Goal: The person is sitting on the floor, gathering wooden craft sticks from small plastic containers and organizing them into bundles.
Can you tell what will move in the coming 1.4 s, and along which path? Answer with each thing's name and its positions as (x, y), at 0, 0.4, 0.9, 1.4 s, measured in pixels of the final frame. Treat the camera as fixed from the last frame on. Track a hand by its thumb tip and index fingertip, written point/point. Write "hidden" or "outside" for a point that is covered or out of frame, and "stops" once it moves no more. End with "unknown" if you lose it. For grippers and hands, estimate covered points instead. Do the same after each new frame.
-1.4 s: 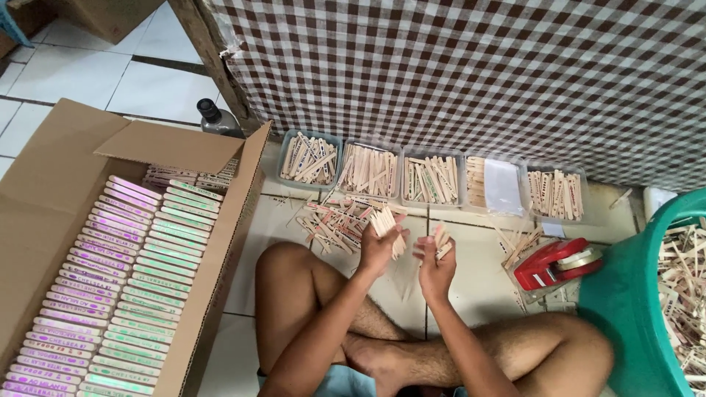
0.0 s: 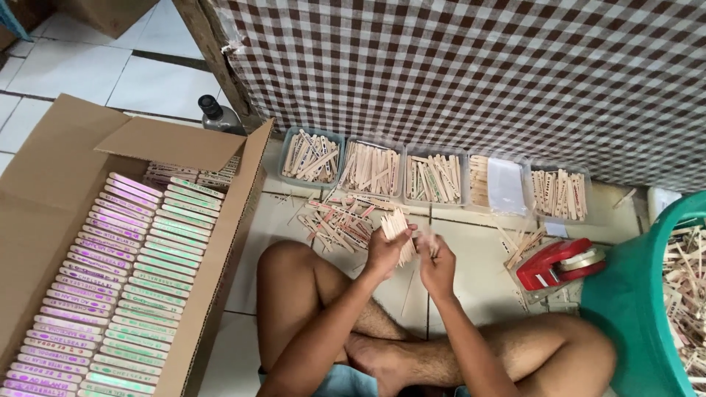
large bundle of wooden craft sticks: (396, 229) (383, 219) (399, 231) (397, 225)
small bunch of wooden craft sticks: (429, 244) (418, 263) (451, 237) (465, 242)
single wooden craft stick: (408, 292) (408, 292) (430, 250) hidden
right hand: (422, 240)/(417, 244) (410, 277)/(423, 282) (435, 244)/(435, 245) (453, 230)/(445, 239)

